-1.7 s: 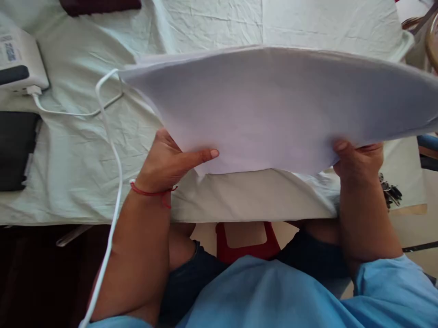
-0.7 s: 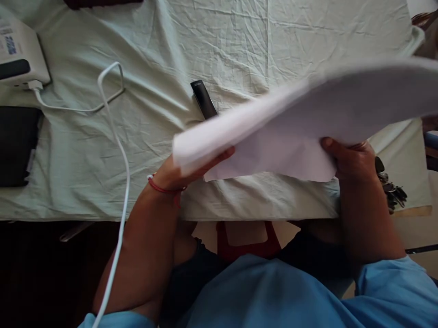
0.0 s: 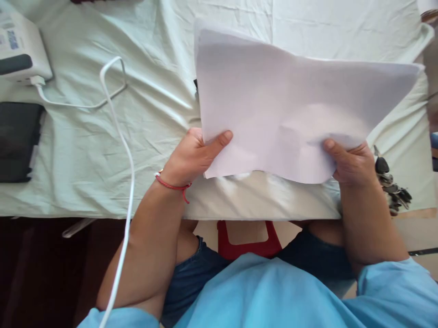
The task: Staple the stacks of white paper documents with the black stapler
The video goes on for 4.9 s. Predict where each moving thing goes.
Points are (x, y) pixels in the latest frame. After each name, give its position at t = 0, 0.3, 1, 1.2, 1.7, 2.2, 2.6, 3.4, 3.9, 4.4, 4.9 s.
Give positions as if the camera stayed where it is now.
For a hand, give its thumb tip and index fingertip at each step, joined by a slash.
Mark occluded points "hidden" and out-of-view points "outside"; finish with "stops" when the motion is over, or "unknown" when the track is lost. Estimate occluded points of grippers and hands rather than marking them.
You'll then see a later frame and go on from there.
stack of white paper sheets: (284, 111) (271, 151) (279, 171) (273, 174) (276, 169) (277, 168) (279, 169) (293, 157) (285, 170) stops
left hand: (238, 131)/(238, 134) (242, 156)/(237, 160) (233, 153)/(228, 157) (224, 142)/(220, 146) (210, 132)/(203, 119) (200, 118)/(211, 98) (202, 133)/(218, 109) (237, 137)/(233, 138) (246, 149)/(234, 161) (239, 146)/(231, 156) (229, 151)/(227, 145)
right hand: (320, 142)/(323, 134) (381, 122)/(350, 114) (303, 153)/(300, 154) (300, 155)/(297, 159) (299, 149)/(301, 155) (298, 149)/(300, 155) (299, 147)/(301, 154) (319, 137)/(320, 144) (313, 142)/(315, 141) (309, 140)/(310, 142) (313, 139)/(314, 137)

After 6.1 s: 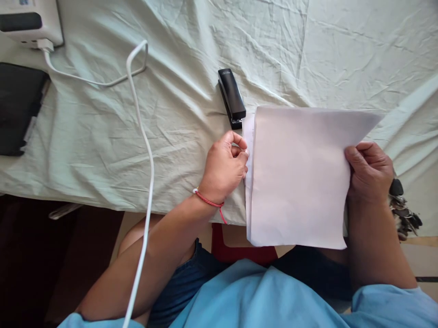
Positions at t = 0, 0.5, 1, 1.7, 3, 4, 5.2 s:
stack of white paper sheets: (300, 176) (298, 180) (298, 179) (303, 178) (302, 182) (305, 183) (304, 122)
left hand: (245, 154)/(245, 148) (256, 149)/(255, 154) (251, 148)/(246, 149) (251, 151)/(256, 147) (256, 158)/(248, 140) (260, 150)/(257, 163) (233, 121)/(229, 128)
right hand: (344, 148)/(349, 151) (340, 149)/(344, 151) (338, 147)/(344, 149) (346, 146)/(353, 148) (347, 147)/(352, 149) (348, 147)/(353, 147) outside/(386, 152)

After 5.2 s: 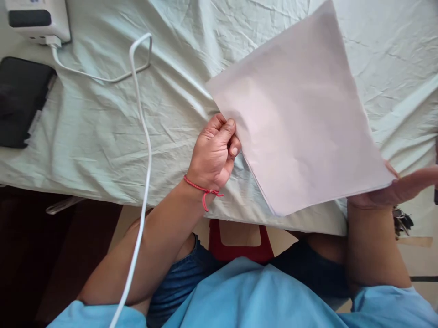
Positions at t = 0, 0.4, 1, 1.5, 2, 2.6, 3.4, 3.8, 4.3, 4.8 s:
stack of white paper sheets: (301, 123) (326, 100) (316, 145) (316, 135) (285, 149) (292, 180) (286, 179) (287, 177) stops
left hand: (233, 121)/(230, 127) (245, 118)/(233, 127) (234, 108)/(233, 91) (238, 140)/(227, 136) (251, 159)/(244, 169) (251, 160)/(250, 164) (225, 132)/(227, 122) (225, 124)/(226, 110) (218, 122)/(227, 84) (224, 123)/(234, 85)
right hand: outside/(378, 153) (343, 158)/(359, 144) unknown

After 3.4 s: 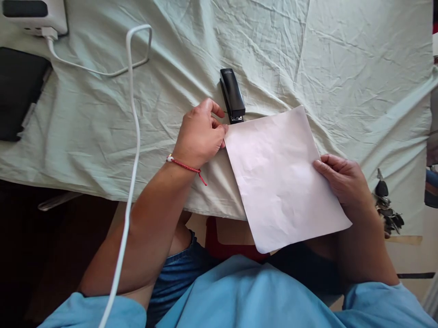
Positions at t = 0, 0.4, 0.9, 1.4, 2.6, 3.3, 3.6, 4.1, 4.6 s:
stack of white paper sheets: (283, 178) (284, 175) (285, 175) (286, 174) (290, 172) (305, 156) (297, 155) (295, 167) (290, 184)
left hand: (224, 130)/(226, 120) (224, 122)/(225, 108) (217, 120)/(226, 83) (223, 121)/(233, 84) (220, 124)/(237, 105) (234, 121)/(230, 123) (257, 127)/(247, 155) (253, 153)/(254, 163) (240, 142)/(242, 144)
right hand: (311, 162)/(314, 171) (311, 161)/(315, 169) (313, 160)/(317, 166) (315, 159)/(317, 163) (318, 157)/(319, 162) (337, 153)/(336, 153) (330, 153)/(328, 153) (328, 153)/(327, 154) (318, 170)/(323, 168)

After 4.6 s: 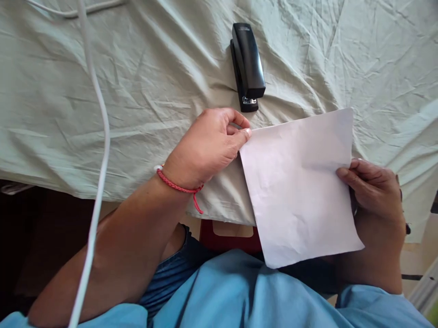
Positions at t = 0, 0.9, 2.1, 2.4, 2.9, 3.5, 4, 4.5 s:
left hand: (250, 133)/(253, 136) (250, 147)/(244, 152) (238, 136)/(248, 142) (242, 135)/(252, 141) (244, 132)/(254, 135) (238, 137)/(253, 135) (244, 138)/(254, 138) (243, 138)/(254, 141)
right hand: (334, 172)/(337, 170) (338, 164)/(344, 165) (344, 161)/(346, 165) (343, 162)/(346, 165) (342, 161)/(345, 166) (347, 155)/(350, 154) stops

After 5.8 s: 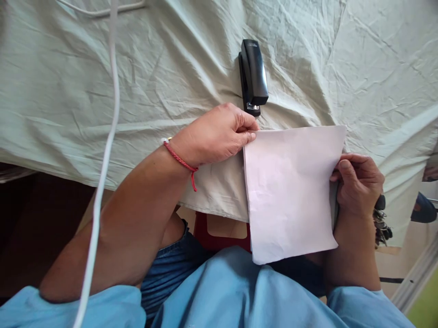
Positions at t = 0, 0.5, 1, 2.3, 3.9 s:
stack of white paper sheets: (292, 193) (301, 161) (325, 116) (284, 180) (313, 183)
left hand: (254, 138)/(257, 149) (243, 111)/(252, 120) (250, 99)/(234, 102) (257, 139)/(261, 132) (275, 177)/(250, 183)
right hand: (338, 160)/(340, 158) (338, 194)/(339, 170) outside/(376, 161) (367, 185)/(361, 167) unknown

